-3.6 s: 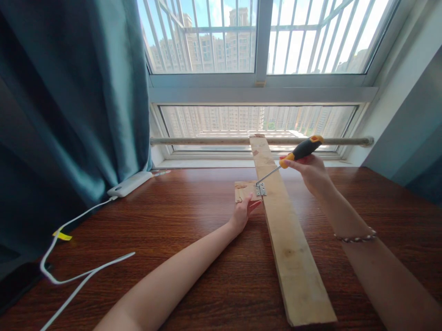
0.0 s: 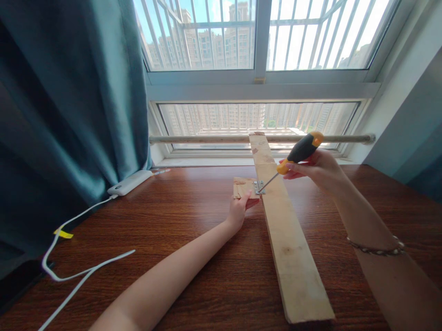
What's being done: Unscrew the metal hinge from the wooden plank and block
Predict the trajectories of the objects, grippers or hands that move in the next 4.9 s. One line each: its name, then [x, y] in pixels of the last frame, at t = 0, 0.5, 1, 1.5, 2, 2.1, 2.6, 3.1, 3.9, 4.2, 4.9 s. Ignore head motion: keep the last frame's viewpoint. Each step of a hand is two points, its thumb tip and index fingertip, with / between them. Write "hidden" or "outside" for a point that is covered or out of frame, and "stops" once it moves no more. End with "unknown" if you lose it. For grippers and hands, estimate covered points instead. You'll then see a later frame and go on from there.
black and yellow screwdriver: [287, 165] [287, 165] [287, 167] [296, 159] [305, 159] [315, 162] [266, 187] [266, 188] [269, 183] [264, 196] [294, 198]
right hand: [286, 166]/[287, 163] [287, 166]/[287, 161] [283, 164]/[287, 165] [292, 152]/[301, 154] [302, 150]/[313, 153] [311, 150]/[319, 148] [259, 188]/[261, 185] [262, 189]/[261, 186] [265, 184]/[265, 179] [260, 198]/[257, 197] [287, 194]/[294, 189]

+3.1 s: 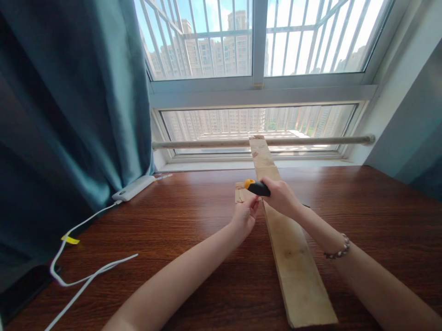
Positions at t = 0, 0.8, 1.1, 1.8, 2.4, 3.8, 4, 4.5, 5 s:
black and yellow screwdriver: [267, 191] [269, 186] [264, 200] [295, 201] [293, 202] [293, 202] [293, 202] [293, 202] [320, 153]
right hand: [263, 192]/[261, 190] [265, 188]/[265, 182] [260, 201]/[257, 200] [288, 196]/[295, 192] [266, 180]/[262, 179] [254, 222]/[254, 226] [287, 176]/[288, 181] [289, 206]/[293, 206] [314, 157]/[312, 154]

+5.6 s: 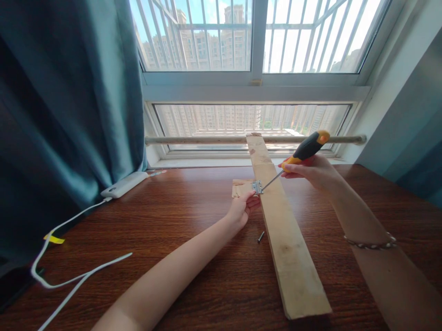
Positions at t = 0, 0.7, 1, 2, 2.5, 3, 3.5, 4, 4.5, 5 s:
black and yellow screwdriver: [294, 161] [298, 158] [292, 160] [291, 163] [291, 161] [294, 162] [295, 161] hidden hidden [294, 190]
right hand: [284, 167]/[285, 164] [285, 158]/[291, 159] [281, 162]/[286, 163] [282, 161]/[287, 167] [284, 161]/[289, 162] [287, 168]/[290, 162] [285, 160]/[288, 160] [291, 153]/[295, 162] [291, 153]/[296, 160] unknown

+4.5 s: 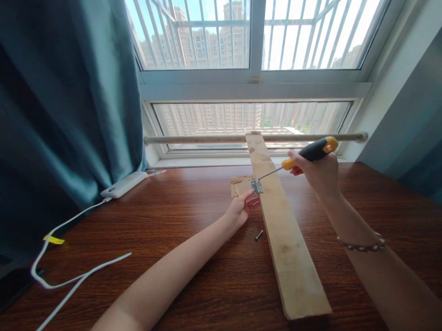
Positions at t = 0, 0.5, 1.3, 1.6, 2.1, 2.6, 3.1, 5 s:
metal hinge: [257, 187] [257, 186] [257, 186] [257, 186] [256, 186] [257, 187] [258, 186] [190, 220]
black and yellow screwdriver: hidden [291, 189] [291, 198] [300, 221] stops
left hand: [255, 191]/[256, 188] [255, 192]/[257, 188] [255, 192]/[256, 189] [255, 192]/[256, 188] [254, 191]/[256, 188] [255, 192]/[257, 186] [255, 192]/[256, 188] [193, 212]/[193, 212]

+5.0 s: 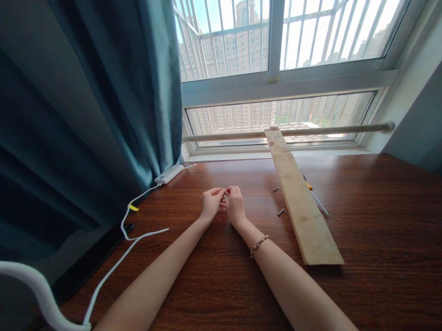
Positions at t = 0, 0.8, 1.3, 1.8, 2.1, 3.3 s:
metal hinge: [224, 196] [219, 188] [218, 196] hidden hidden [219, 199]
left hand: [226, 191]/[225, 192] [220, 190]/[219, 193] [218, 197]/[215, 201] [220, 197]/[216, 197] [220, 196]/[216, 196] [245, 193]/[244, 192]
right hand: [227, 193]/[225, 194] [236, 191]/[233, 192] unknown

